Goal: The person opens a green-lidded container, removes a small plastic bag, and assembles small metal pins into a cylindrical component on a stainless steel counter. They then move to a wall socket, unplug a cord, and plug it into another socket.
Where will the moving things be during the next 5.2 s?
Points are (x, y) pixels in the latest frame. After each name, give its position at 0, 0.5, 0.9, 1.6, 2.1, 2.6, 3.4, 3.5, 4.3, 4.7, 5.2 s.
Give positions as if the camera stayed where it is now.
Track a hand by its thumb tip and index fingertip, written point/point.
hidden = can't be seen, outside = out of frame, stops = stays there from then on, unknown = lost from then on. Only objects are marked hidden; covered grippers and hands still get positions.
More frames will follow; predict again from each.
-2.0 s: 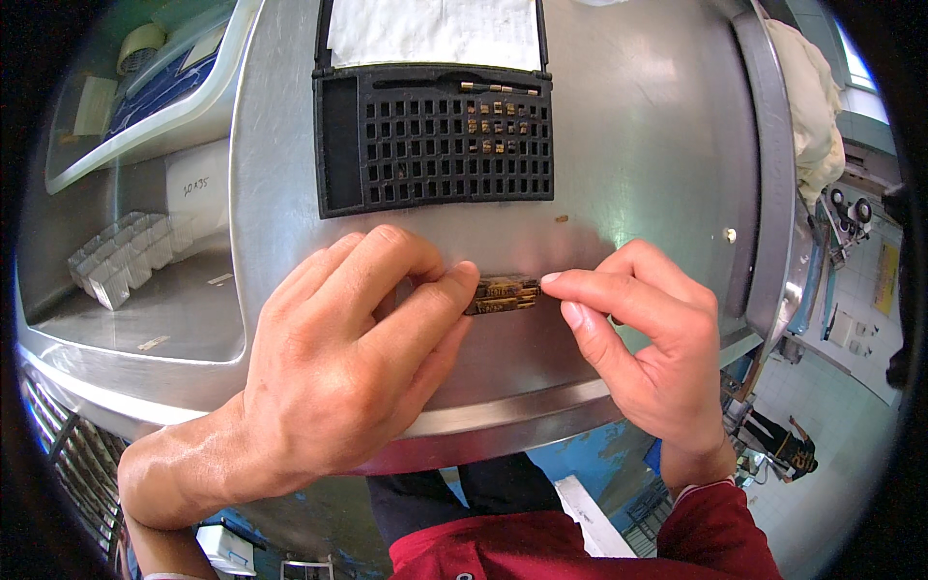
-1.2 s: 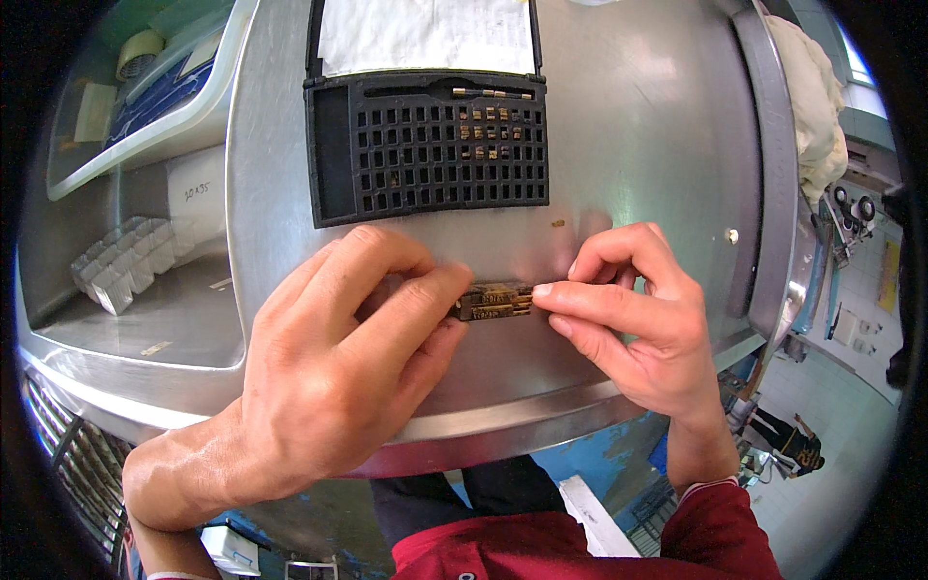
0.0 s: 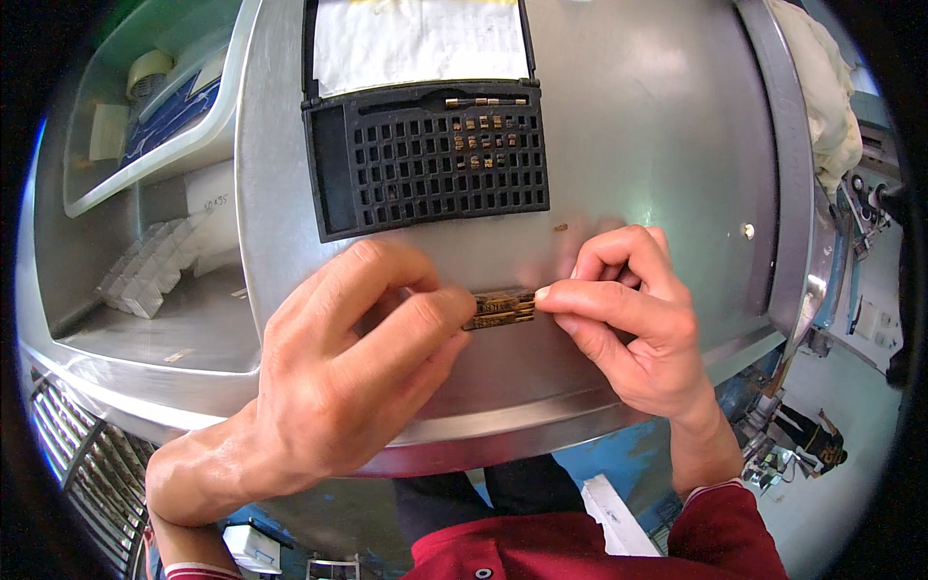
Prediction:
brass type holder with black handle: (500, 309) (502, 307) (501, 309) (500, 310) (493, 309) (493, 308) (492, 306) (492, 306) (485, 303) (499, 335) (672, 418)
left hand: (444, 342)/(458, 303) (427, 348)/(459, 307) (434, 345)/(464, 310) (436, 350)/(462, 318) (447, 337)/(455, 309) (435, 341)/(449, 309) (416, 363)/(444, 313) (416, 362)/(444, 312) (436, 332)/(454, 283) (457, 338)/(470, 288) (549, 307)/(561, 262)
right hand: (565, 319)/(542, 299) (558, 319)/(542, 299) (556, 319)/(539, 298) (554, 318)/(538, 300) (553, 318)/(540, 297) (556, 319)/(537, 296) (553, 322)/(533, 299) (554, 322)/(534, 299) (543, 323)/(552, 297) (558, 377)/(570, 349) (654, 439)/(672, 400)

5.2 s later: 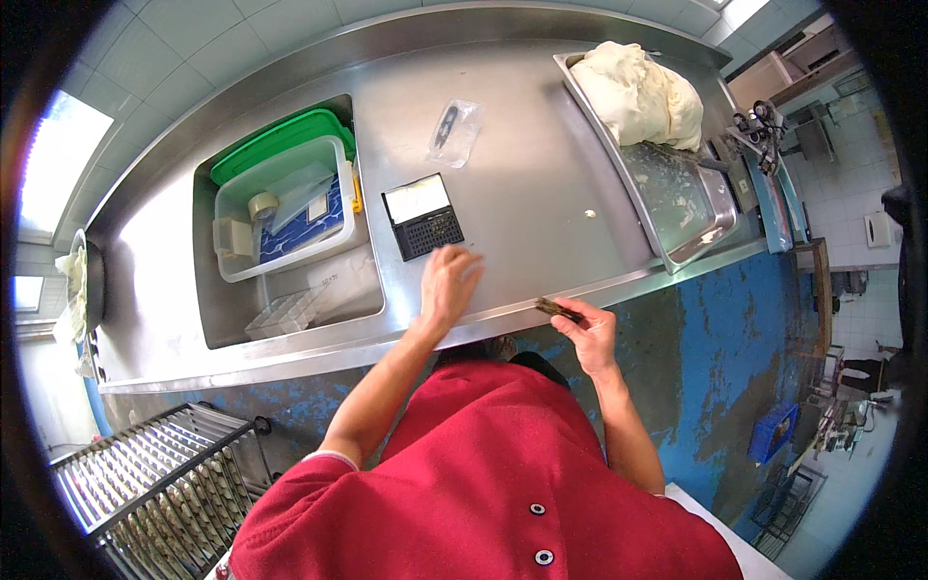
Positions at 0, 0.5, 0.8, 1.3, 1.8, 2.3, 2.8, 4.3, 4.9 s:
brass type holder with black handle: (558, 309) (578, 311) (580, 302) (582, 304) (583, 305) (583, 306) (585, 307) (612, 307) (731, 307)
left hand: (485, 276)/(484, 258) (474, 248)/(471, 246) (439, 230)/(439, 226) (434, 231)/(438, 230) (432, 238)/(434, 236) (432, 233)/(435, 232) (433, 221)/(437, 213) (462, 288)/(438, 233) (707, 298)/(707, 290)
right hand: (552, 320)/(554, 300) (574, 322)/(581, 303) (576, 315)/(583, 295) (580, 316)/(586, 296) unknown

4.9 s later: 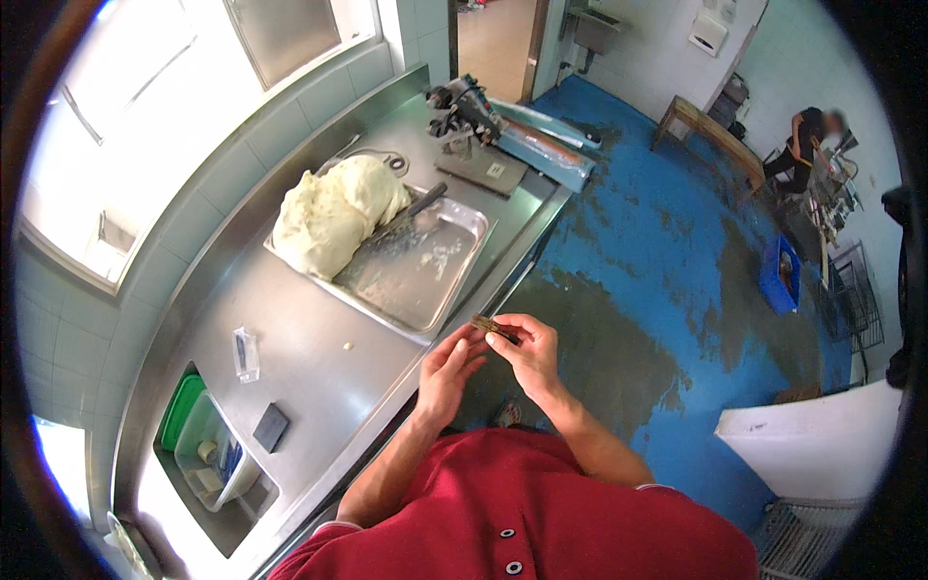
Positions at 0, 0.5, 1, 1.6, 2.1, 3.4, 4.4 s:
brass type holder with black handle: (493, 328) (519, 220) (478, 177) (483, 165) (484, 163) (486, 162) hidden
left hand: (457, 344)/(468, 328) (507, 221)/(517, 217) (484, 176)/(477, 174) (488, 164)/(481, 162) (491, 161)/(478, 160) (478, 161)/(490, 178) (464, 168)/(473, 164)
right hand: (490, 334)/(494, 319) (530, 231)/(531, 218) (593, 211)/(591, 209) (572, 195)/(568, 195) (569, 196)/(564, 195) (511, 137)/(499, 124) (580, 220)/(575, 212)

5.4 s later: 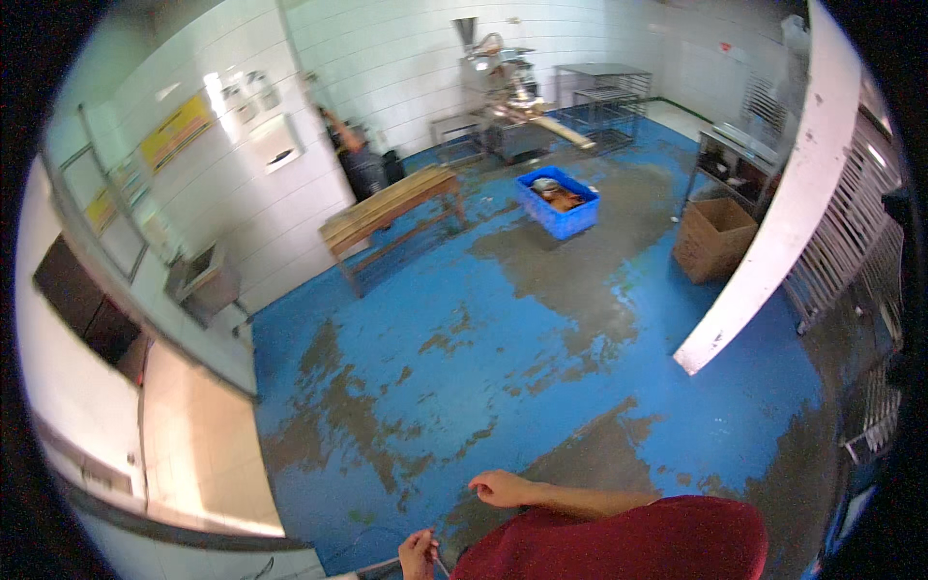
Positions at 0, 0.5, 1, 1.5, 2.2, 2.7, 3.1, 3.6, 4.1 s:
left hand: (431, 537)/(432, 539) (503, 372)/(504, 376) (543, 212)/(542, 215) (583, 210)/(578, 214) (604, 129)/(602, 131) (592, 155)/(590, 157) (565, 99)/(563, 102) (567, 108)/(565, 110) (566, 113)/(564, 117)
right hand: (481, 494)/(474, 486) (600, 335)/(599, 334) (651, 368)/(650, 376) (665, 206)/(668, 215) (661, 191)/(663, 195) (645, 128)/(644, 129) (635, 136)/(636, 139) (625, 110)/(625, 111) (592, 91)/(592, 93)

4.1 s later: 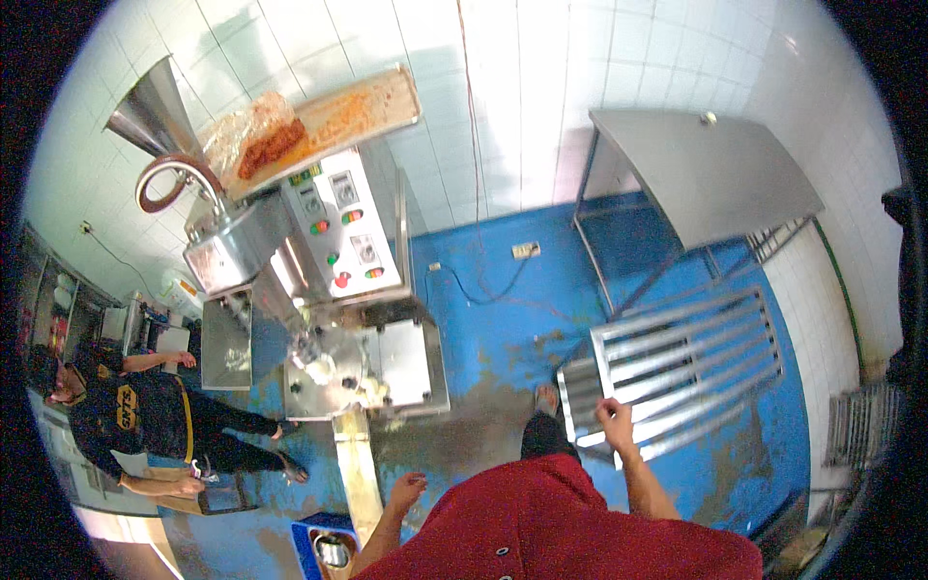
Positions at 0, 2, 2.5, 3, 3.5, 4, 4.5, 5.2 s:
red extension cord with white plug and power strip: (493, 246) hidden hidden (415, 242) (524, 316) (507, 321) (494, 346) (536, 339)
black power cord with plug: (478, 302) (478, 302) (478, 302) (478, 302) (478, 302) (478, 302) (489, 319) (496, 322)

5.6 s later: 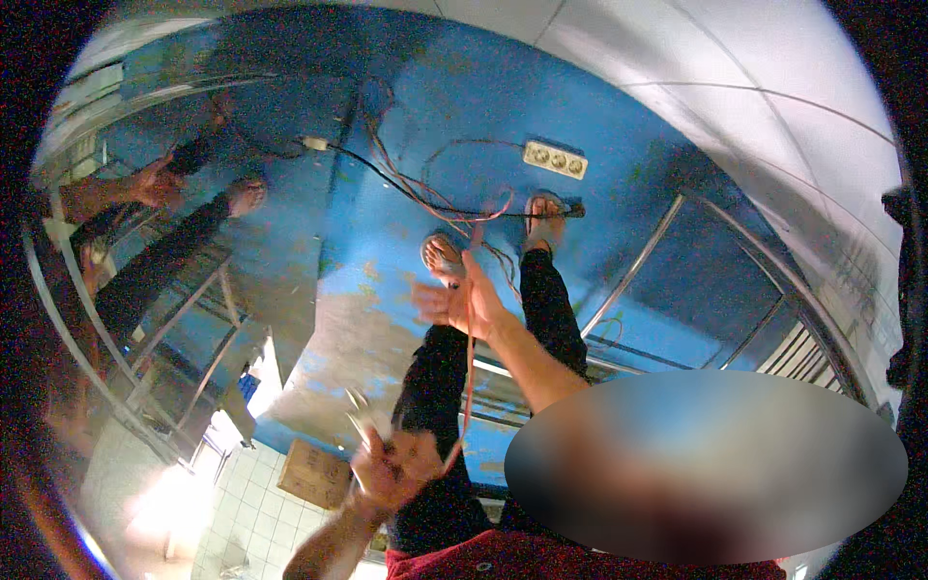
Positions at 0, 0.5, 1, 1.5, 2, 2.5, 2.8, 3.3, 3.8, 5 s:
red extension cord with white plug and power strip: (473, 268) (388, 511) outside outside outside outside outside outside outside outside
left hand: (349, 424)/(389, 459) (274, 476)/(324, 491) outside outside outside unknown
right hand: (472, 258)/(444, 272) (400, 534)/(389, 518) (329, 464)/(337, 465) (359, 516)/(362, 515) outside (427, 300)/(426, 315) (494, 307)/(505, 315) unknown

